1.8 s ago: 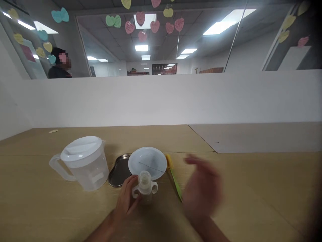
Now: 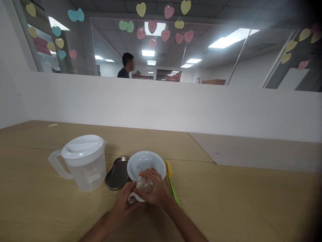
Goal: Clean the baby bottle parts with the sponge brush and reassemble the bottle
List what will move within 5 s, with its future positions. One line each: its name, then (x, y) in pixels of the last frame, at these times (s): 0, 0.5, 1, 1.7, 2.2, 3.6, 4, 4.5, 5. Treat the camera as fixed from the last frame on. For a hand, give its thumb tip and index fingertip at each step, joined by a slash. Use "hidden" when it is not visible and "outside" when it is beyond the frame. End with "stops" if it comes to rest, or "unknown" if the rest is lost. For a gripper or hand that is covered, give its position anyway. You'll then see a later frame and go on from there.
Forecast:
clear plastic bottle cap: (145, 184) (147, 166) (144, 172) (144, 171) (143, 166) (119, 173) stops
left hand: (141, 201)/(141, 184) (140, 201)/(140, 183) (140, 201)/(139, 183) (140, 200)/(139, 183) (140, 200)/(139, 182) (121, 175)/(117, 166) stops
right hand: (135, 188)/(139, 178) (141, 173)/(143, 160) (142, 179)/(141, 166) (145, 173)/(142, 167) (141, 169)/(141, 157) (139, 178)/(135, 171) (137, 185)/(134, 177) (136, 187)/(134, 178) (136, 190)/(134, 179)

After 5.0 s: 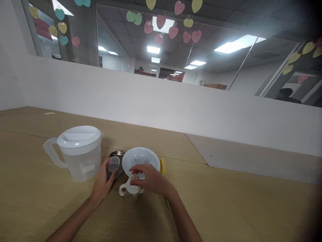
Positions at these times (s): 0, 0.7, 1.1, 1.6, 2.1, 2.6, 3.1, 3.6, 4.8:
left hand: (116, 168)/(111, 158) (115, 168)/(111, 158) (116, 168)/(112, 158) (116, 168)/(112, 159) (117, 170)/(113, 163) (116, 169)/(112, 161) (134, 193)/(133, 173) (135, 193)/(133, 175) (135, 183)/(136, 173)
right hand: (130, 184)/(128, 172) (131, 186)/(129, 172) (132, 188)/(130, 172) (133, 189)/(130, 173) (131, 193)/(130, 171) (132, 192)/(131, 175) (131, 191)/(131, 179) (132, 191)/(129, 176) (137, 184)/(131, 171)

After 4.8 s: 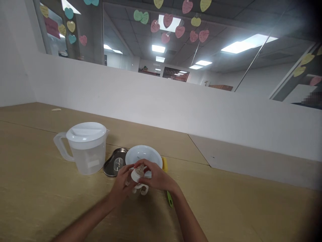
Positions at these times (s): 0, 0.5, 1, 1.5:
white collar with silicone nipple: (138, 173) (142, 167) stops
left hand: (138, 179)/(138, 170) (138, 177)/(141, 177) (136, 178)/(139, 166) (141, 168)/(143, 160)
right hand: (140, 180)/(134, 167) (143, 173)/(140, 162) (142, 171)/(141, 161) (143, 165)/(140, 164)

